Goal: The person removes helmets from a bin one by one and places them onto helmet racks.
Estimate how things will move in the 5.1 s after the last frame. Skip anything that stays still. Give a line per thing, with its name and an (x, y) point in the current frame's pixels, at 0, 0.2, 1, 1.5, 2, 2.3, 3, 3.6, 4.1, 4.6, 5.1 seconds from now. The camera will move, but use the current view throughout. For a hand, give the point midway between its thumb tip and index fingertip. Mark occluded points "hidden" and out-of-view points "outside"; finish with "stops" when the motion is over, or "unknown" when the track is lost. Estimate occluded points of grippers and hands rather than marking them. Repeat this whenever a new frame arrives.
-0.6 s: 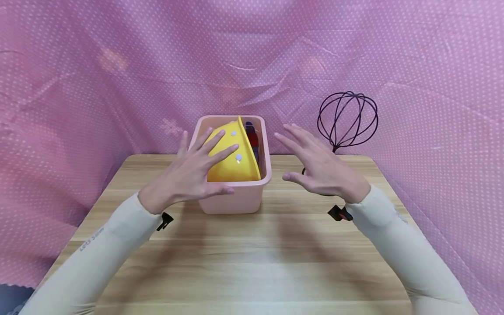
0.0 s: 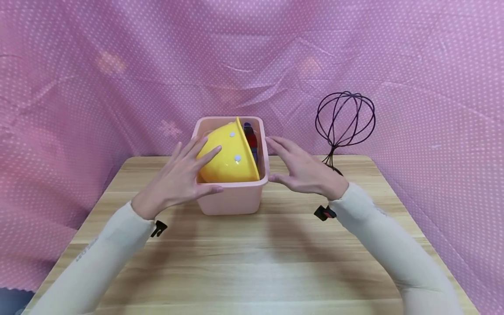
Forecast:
yellow hard hat: (229, 156) (229, 156) (229, 156) (229, 156) (229, 156) (229, 156) (227, 156) (227, 153) (233, 151) (231, 141) (244, 137)
left hand: (219, 168) (215, 167) (204, 165) (199, 169) (199, 173) (199, 174) (196, 168) unknown
right hand: (263, 157) (260, 158) (249, 159) (244, 161) (241, 165) (244, 165) (242, 160) (244, 159) (253, 155) (262, 144) (275, 139)

